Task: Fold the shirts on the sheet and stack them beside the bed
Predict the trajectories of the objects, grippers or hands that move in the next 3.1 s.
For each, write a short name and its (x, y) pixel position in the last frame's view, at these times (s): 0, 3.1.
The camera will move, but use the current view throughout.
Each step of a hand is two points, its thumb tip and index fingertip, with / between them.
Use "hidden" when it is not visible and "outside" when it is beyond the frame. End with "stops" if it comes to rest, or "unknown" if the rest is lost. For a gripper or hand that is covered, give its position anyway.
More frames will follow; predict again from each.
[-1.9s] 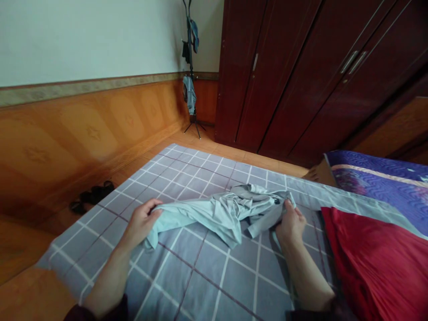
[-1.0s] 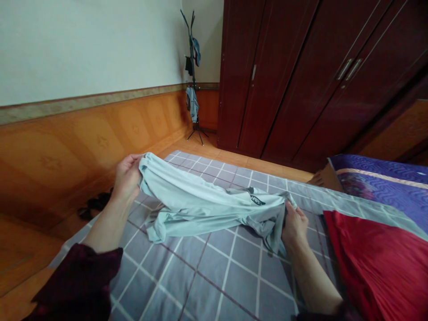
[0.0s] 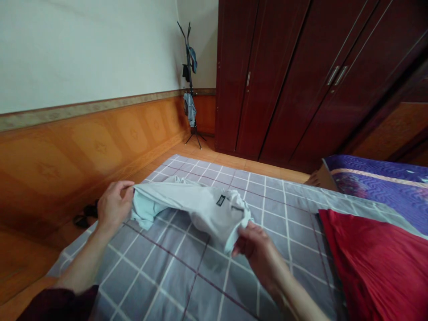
pale blue-grey T-shirt: (195, 203) (226, 209)
left hand: (135, 189)/(137, 186) (211, 89)/(205, 102)

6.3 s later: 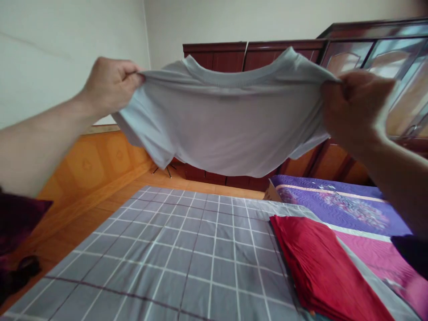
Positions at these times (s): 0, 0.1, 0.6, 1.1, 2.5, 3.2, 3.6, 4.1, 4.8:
pale blue-grey T-shirt: (226, 120) (226, 165) (205, 265) (202, 273) (208, 266) (213, 254) (212, 256) (211, 264) (209, 279)
left hand: (143, 76)/(152, 78) (132, 134)/(140, 132) (121, 316)/(125, 317) (154, 233)/(158, 233) (179, 207)/(174, 206) (176, 187)/(173, 188) (178, 193)/(175, 193) (163, 223)/(160, 219) (126, 271)/(125, 268)

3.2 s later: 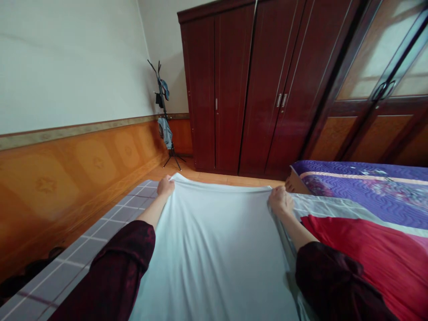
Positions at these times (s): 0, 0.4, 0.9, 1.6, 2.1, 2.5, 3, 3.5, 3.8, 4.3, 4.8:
pale blue-grey T-shirt: (222, 263) (222, 265) (219, 279) (214, 311) (216, 294) (215, 294) (215, 294) (215, 294) (215, 294) (212, 307) (204, 314)
left hand: (176, 181)/(173, 181) (179, 187)/(177, 187) (156, 225)/(155, 219) (103, 292)/(107, 285) unknown

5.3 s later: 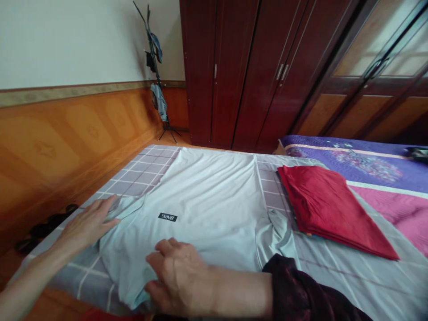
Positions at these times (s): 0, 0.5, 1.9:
pale blue-grey T-shirt: (204, 210) (206, 216) (215, 215)
left hand: (119, 214)/(119, 198) (222, 319)/(225, 320) (289, 285)/(292, 249)
right hand: (150, 288)/(156, 269) (290, 233)/(288, 232) (332, 256)/(332, 256)

